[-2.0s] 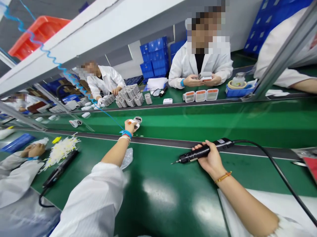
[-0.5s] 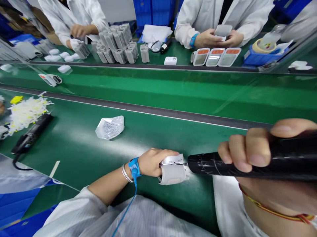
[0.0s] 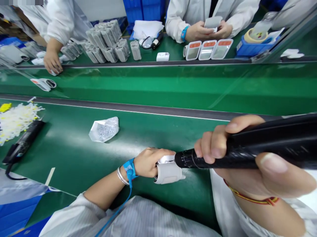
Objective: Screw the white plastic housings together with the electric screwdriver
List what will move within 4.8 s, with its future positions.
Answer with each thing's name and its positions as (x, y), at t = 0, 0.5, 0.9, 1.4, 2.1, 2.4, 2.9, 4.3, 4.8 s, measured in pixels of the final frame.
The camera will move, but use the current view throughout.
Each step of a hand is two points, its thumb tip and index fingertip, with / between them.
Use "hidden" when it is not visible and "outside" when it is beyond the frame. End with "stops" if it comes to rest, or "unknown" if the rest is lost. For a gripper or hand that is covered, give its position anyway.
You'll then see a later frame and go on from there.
black electric screwdriver: (253, 148) (248, 149) (242, 148) (241, 145) (206, 120) (204, 119) (204, 118) (206, 120) hidden
white plastic housing with grey cuff: (169, 170) (167, 168) (165, 168) (164, 170) (169, 142) (167, 64) stops
left hand: (168, 166)/(177, 153) (168, 165)/(177, 152) (168, 165)/(177, 152) (168, 165)/(177, 152) (151, 123)/(150, 124) (147, 97)/(141, 92) (104, 131)/(103, 130) (170, 139)/(167, 138) (171, 140)/(166, 138)
right hand: (273, 158)/(245, 132) (269, 160)/(242, 134) (264, 158)/(241, 133) (245, 149)/(233, 134) (213, 107)/(211, 110) (208, 107)/(207, 110) (207, 108)/(206, 110) (213, 111)/(212, 110) unknown

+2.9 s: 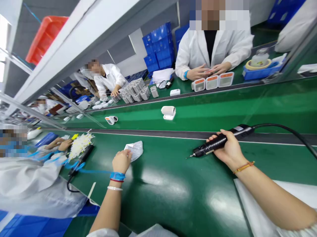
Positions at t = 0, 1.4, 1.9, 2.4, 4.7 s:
black electric screwdriver: (220, 141) (224, 143) hidden hidden (213, 145)
white plastic housing with grey cuff: (111, 120) (111, 120) (111, 120) (111, 120) (143, 117)
left hand: (132, 152)/(131, 152) (189, 162)/(186, 162) (190, 163)/(186, 161) (187, 161)/(182, 161) (148, 117)/(143, 114)
right hand: (220, 131)/(220, 134) (228, 134)/(226, 133) unknown

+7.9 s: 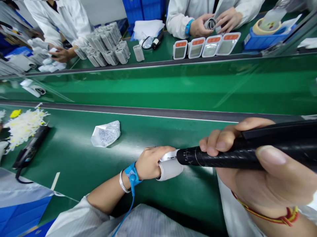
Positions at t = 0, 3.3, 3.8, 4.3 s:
black electric screwdriver: (255, 149) hidden hidden (215, 122)
white plastic housing with grey cuff: (170, 165) (135, 75) stops
left hand: (172, 163)/(176, 151) (108, 133)/(111, 134) (167, 133)/(168, 133) (172, 136)/(173, 135)

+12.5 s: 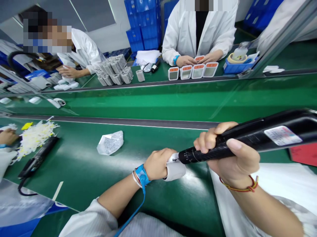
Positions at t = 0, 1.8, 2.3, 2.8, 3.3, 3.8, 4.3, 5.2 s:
black electric screwdriver: (243, 140) hidden hidden hidden (196, 131) (193, 132) (191, 134) (195, 134)
white plastic housing with grey cuff: (175, 167) (136, 93) stops
left hand: (176, 166)/(177, 156) (170, 133)/(168, 123) (168, 132)/(167, 123) (166, 131)/(166, 124) (165, 131)/(167, 125) (166, 131)/(167, 126) (164, 131)/(164, 126) (166, 133)/(167, 128)

